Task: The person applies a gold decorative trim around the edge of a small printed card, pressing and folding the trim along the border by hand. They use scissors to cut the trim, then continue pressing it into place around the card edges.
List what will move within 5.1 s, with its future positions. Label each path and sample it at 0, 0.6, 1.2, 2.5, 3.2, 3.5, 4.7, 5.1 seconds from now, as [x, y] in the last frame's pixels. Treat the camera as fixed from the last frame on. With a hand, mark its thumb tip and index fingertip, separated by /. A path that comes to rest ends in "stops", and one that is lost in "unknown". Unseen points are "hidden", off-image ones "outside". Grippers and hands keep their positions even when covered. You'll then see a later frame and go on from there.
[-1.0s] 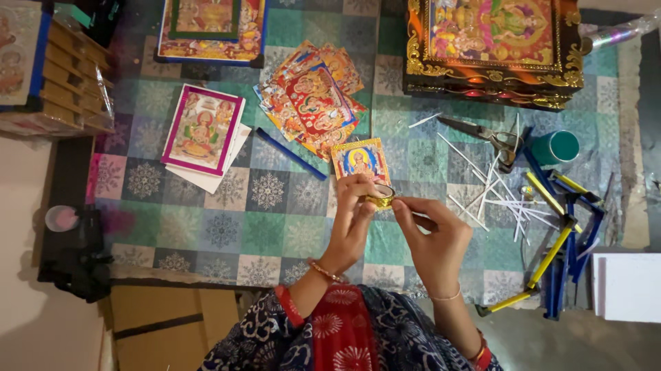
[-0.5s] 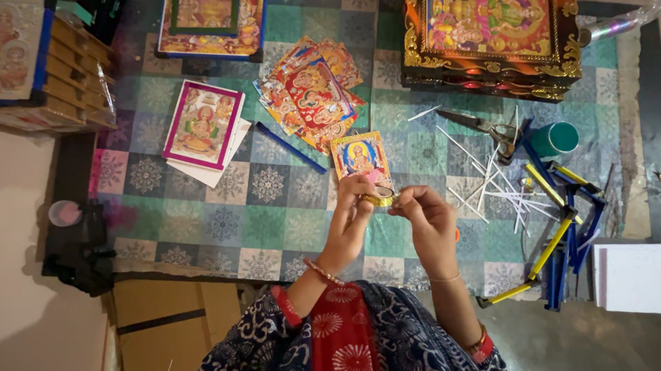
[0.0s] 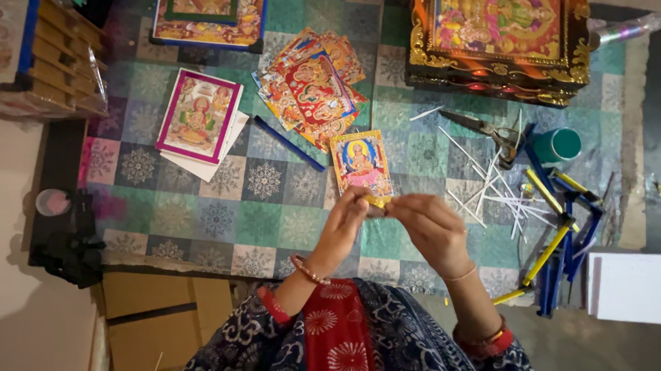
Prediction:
small printed deity card with gold edging: [362, 166] [362, 166] [360, 164] [368, 194] stops
roll of gold trim tape: [374, 205] [347, 235] [361, 215] [384, 267] [369, 248] [367, 251] [373, 250] [373, 250]
left hand: [363, 202]/[372, 197] [345, 231]/[350, 219] [367, 161]/[360, 106] [376, 262]/[384, 223] [377, 251]/[375, 234] [374, 251]/[378, 233] [387, 250]/[383, 226] [383, 256]/[383, 231]
right hand: [397, 212]/[393, 205] [383, 207]/[380, 202] [377, 230]/[376, 227] [397, 283]/[397, 274] [390, 213]/[394, 211] [384, 205]/[389, 202] [379, 201]/[389, 189] [375, 203]/[395, 197]

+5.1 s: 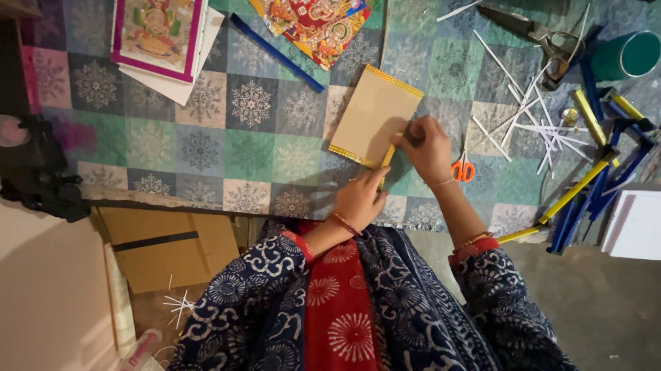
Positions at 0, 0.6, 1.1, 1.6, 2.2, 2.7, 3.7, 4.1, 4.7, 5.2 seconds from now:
small printed deity card with gold edging: [376, 117] [376, 117] [376, 117] [376, 117] [375, 129] [367, 139] [381, 190] [378, 183] [370, 182] [364, 186]
roll of gold trim tape: [379, 182] [378, 183] [376, 187] [377, 188] [373, 185] [358, 176] [395, 133] [401, 124] [397, 124] [376, 133]
left hand: [389, 190]/[392, 162] [385, 192]/[388, 168] [385, 194]/[383, 168] [387, 197]/[385, 172] [386, 192]/[387, 169] [363, 183]/[364, 163] [394, 139]/[390, 117] [401, 122]/[397, 104] [410, 119]/[406, 101] [384, 127]/[381, 112]
right hand: [384, 129]/[409, 122] [387, 135]/[398, 132] [375, 158]/[400, 135] [387, 122]/[415, 114] [389, 138]/[329, 112] [388, 179]/[354, 101] [386, 184]/[399, 158] [389, 176]/[391, 165] [385, 183]/[392, 171] [376, 197]/[384, 185]

